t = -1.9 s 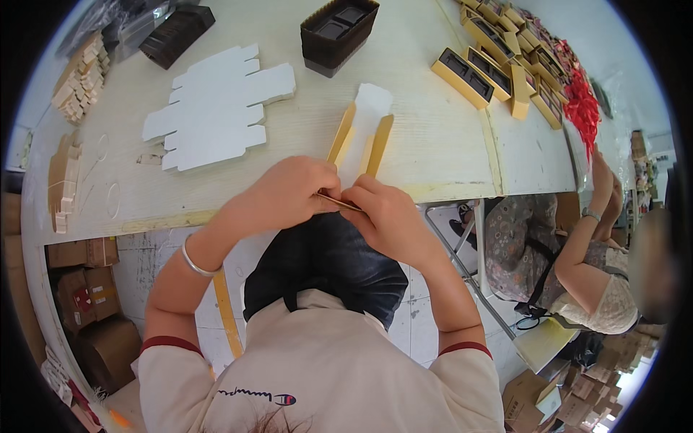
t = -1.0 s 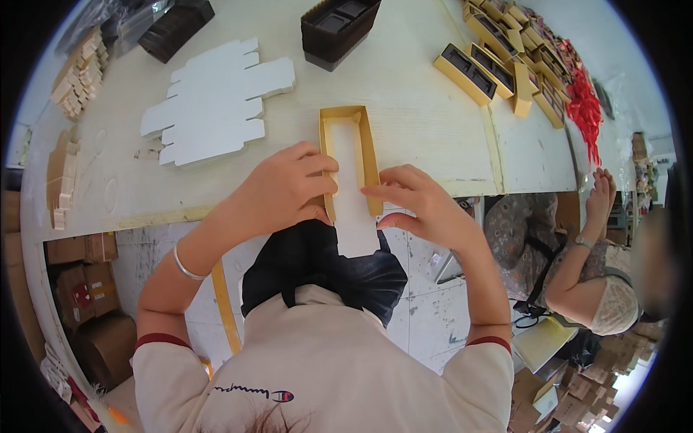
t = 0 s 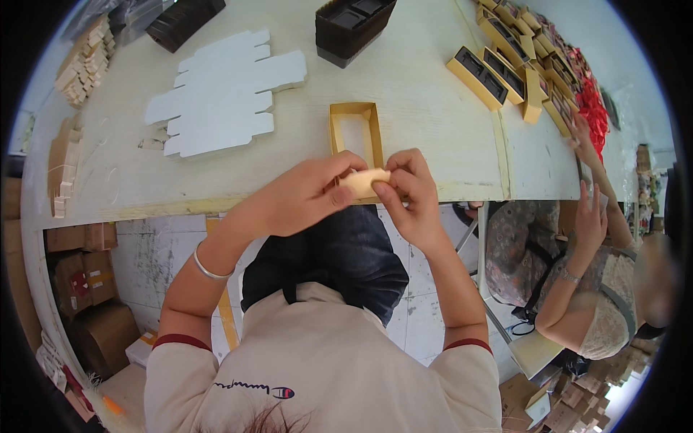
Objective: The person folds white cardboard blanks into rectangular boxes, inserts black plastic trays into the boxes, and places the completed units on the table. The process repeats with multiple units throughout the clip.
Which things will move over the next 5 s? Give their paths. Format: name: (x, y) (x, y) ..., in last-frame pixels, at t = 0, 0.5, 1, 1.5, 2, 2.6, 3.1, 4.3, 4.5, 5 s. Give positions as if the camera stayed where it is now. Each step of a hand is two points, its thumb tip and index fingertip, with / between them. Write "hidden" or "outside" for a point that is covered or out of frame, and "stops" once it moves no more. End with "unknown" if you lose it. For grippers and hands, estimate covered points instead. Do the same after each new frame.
gold and white cardboard box: (357, 149) (360, 149) (354, 152) (351, 157) (367, 163) (371, 149) (372, 149) (364, 159) (366, 160) (355, 158)
black plastic tray: (356, 12) (356, 12) (356, 12) (356, 12) (354, 10) (364, 7) outside (367, 151) (370, 153) (358, 151)
left hand: (354, 202)/(366, 172) (357, 202)/(351, 193) (347, 118)/(355, 98) (351, 118)/(347, 108) (338, 185)/(335, 129) (352, 176)/(334, 127) (353, 177)/(334, 126) (368, 181)/(364, 117) (366, 176)/(362, 113) (357, 195)/(361, 114)
right hand: (373, 191)/(380, 187) (369, 203)/(367, 187) (377, 196)/(378, 198) (372, 199)/(370, 199) (346, 35)/(353, 23) (351, 23)/(357, 27) outside (408, 183)/(396, 160) (408, 195)/(391, 161) (385, 200)/(385, 153)

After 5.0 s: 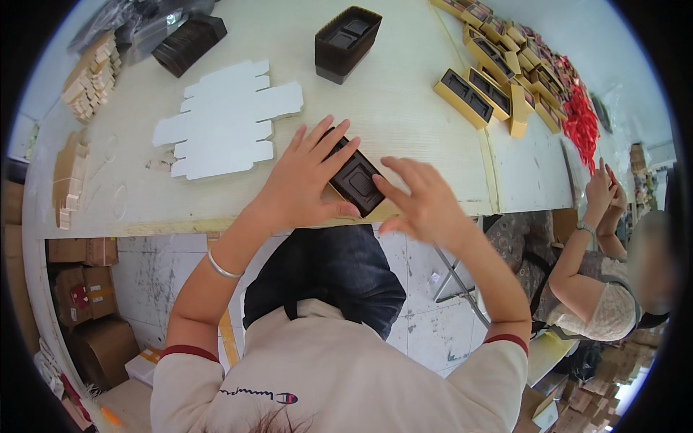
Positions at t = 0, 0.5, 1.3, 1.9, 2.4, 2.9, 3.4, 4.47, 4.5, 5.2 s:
gold and white cardboard box: hidden (223, 119) (271, 139) (365, 164) (363, 164) (359, 222) (347, 189) (349, 179) (348, 178) (348, 169)
left hand: (354, 215)/(357, 139) (343, 217)/(359, 167) (235, 203)/(248, 186) (359, 207)/(358, 189) (348, 181)/(342, 175) (342, 192)/(358, 182) (324, 195)/(322, 186) (328, 227)/(338, 189) (321, 233)/(336, 192) (344, 215)/(338, 206)
right hand: (380, 218)/(379, 174) (377, 213)/(366, 183) (352, 217)/(349, 196) (377, 216)/(382, 197) (374, 192)/(378, 191) (424, 251)/(399, 218) (371, 207)/(376, 197) (353, 231)/(351, 211) (357, 233)/(356, 214) (356, 235)/(351, 205)

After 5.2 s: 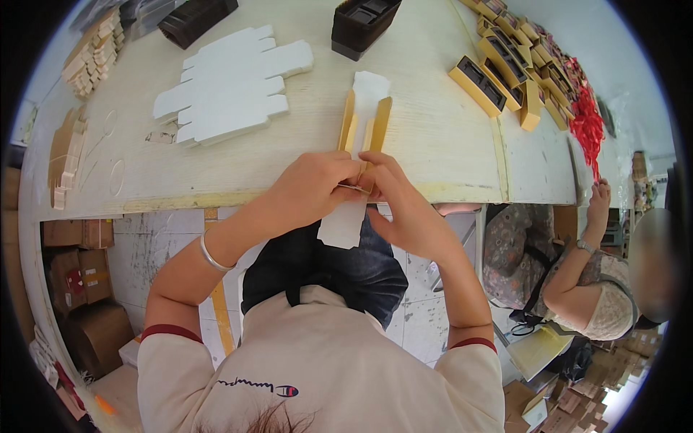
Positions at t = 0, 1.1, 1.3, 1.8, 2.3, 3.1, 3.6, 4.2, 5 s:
gold and white cardboard box: (361, 146) (361, 131) (365, 131) (358, 152) (361, 151) (359, 143) (358, 143) (370, 153) (383, 153)
black plastic tray: (367, 11) (367, 11) (367, 11) (367, 11) (367, 11) (367, 11) (367, 11) (367, 11) outside
left hand: (355, 194)/(349, 184) (345, 184)/(342, 175) (342, 187)/(337, 176) (349, 208)/(350, 183) (351, 207)/(353, 185) (359, 187)/(363, 167) (358, 194)/(351, 183) (331, 172)/(363, 119) (350, 185)/(354, 127)
right hand: (366, 215)/(363, 183) (372, 191)/(360, 177) (359, 194)/(351, 179) (374, 208)/(372, 185) (378, 200)/(383, 193) (372, 191)/(372, 177) (366, 197)/(366, 185) (416, 184)/(392, 187) (362, 25)/(376, 22)

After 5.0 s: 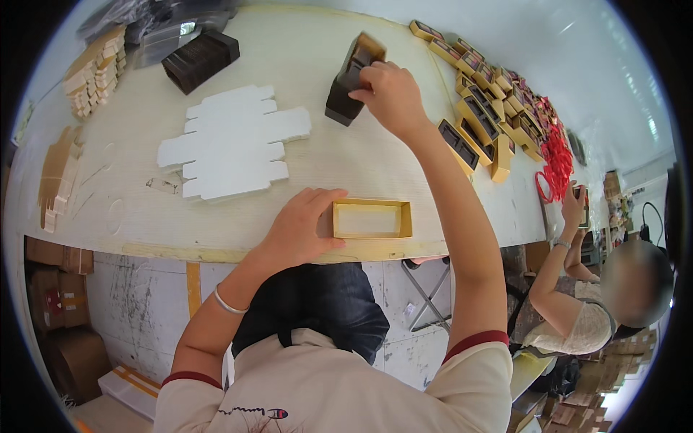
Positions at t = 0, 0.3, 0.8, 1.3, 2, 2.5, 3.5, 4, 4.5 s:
gold and white cardboard box: (371, 219) (372, 219) (361, 221) (350, 212) (349, 219) (473, 94) (440, 99) stops
black plastic tray: (363, 60) (436, 152) (368, 216) (357, 209) (353, 213) (477, 89) (444, 95) stops
gold and white cardboard box: hidden hidden hidden hidden (232, 142) (232, 142) (238, 137) (231, 180) (229, 172)
left hand: (340, 244)/(345, 192) (340, 242)/(349, 184) (338, 238)/(355, 180) (356, 250)/(373, 196) (357, 262)/(356, 205) unknown
right hand: (356, 93)/(368, 91) (496, 155)/(484, 157) (400, 239)/(403, 216) (378, 247)/(372, 224) (357, 263)/(356, 230) (467, 113)/(481, 79) (272, 172)/(268, 166) (265, 253)/(265, 233) (268, 233)/(254, 217)

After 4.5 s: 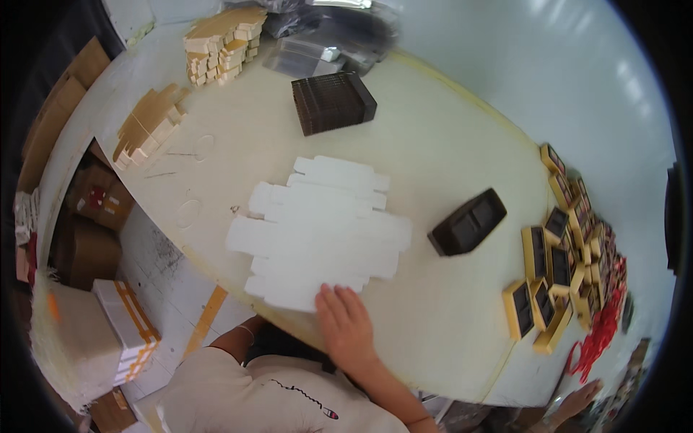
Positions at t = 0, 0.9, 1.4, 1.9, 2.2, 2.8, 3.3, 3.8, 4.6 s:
gold and white cardboard box: (316, 247) (355, 269) (414, 342) (409, 344) (412, 338) (405, 356) (401, 355) (399, 356) (417, 347)
left hand: (279, 306)/(278, 299) (305, 295)/(287, 274) (375, 353)/(386, 344) (369, 370)/(382, 361) (381, 348)/(384, 343) (392, 330)/(409, 318) (393, 345)/(403, 334) (384, 360)/(385, 350) (351, 369)/(386, 360)
right hand: (323, 314)/(318, 297) (391, 302)/(393, 297) (408, 371)/(419, 366) (394, 380)/(404, 372) (412, 358)/(413, 355) (411, 393)/(434, 380) (404, 365)/(412, 361) (407, 366)/(408, 360) (380, 383)/(400, 373)

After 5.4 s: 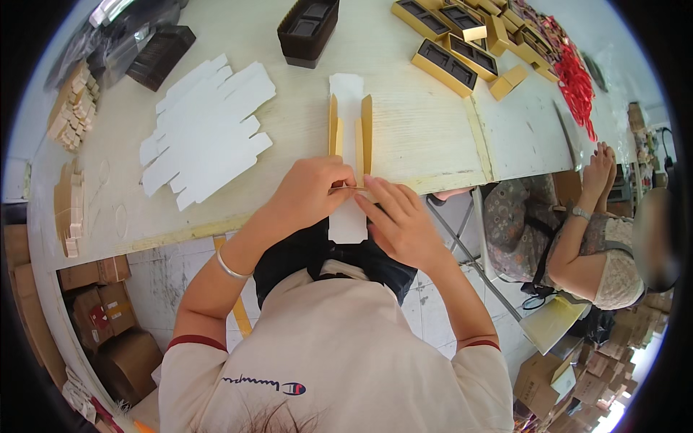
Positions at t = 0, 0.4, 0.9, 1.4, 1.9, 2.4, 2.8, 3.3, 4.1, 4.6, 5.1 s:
gold and white cardboard box: (349, 149) (352, 141) (349, 142) (365, 147) (353, 166) (357, 171) (352, 155) (355, 155) (355, 151) (350, 152) (374, 151)
left hand: (349, 192)/(345, 189) (358, 185)/(350, 171) (356, 169)/(353, 165) (332, 191)/(335, 178) (327, 180)/(331, 171) (328, 220)/(339, 203) (359, 204)/(354, 196) (365, 199)/(359, 178) (350, 194)/(348, 190) (350, 207)/(351, 189) (341, 180)/(349, 127)
right hand: (373, 225)/(363, 201) (363, 183)/(374, 163) (361, 192)/(360, 177) (391, 175)/(389, 167) (414, 188)/(401, 161) (381, 215)/(376, 201) (367, 207)/(366, 195) (373, 202)/(371, 191) (375, 194)/(367, 188) (369, 198)/(367, 192) (323, 49)/(315, 37)

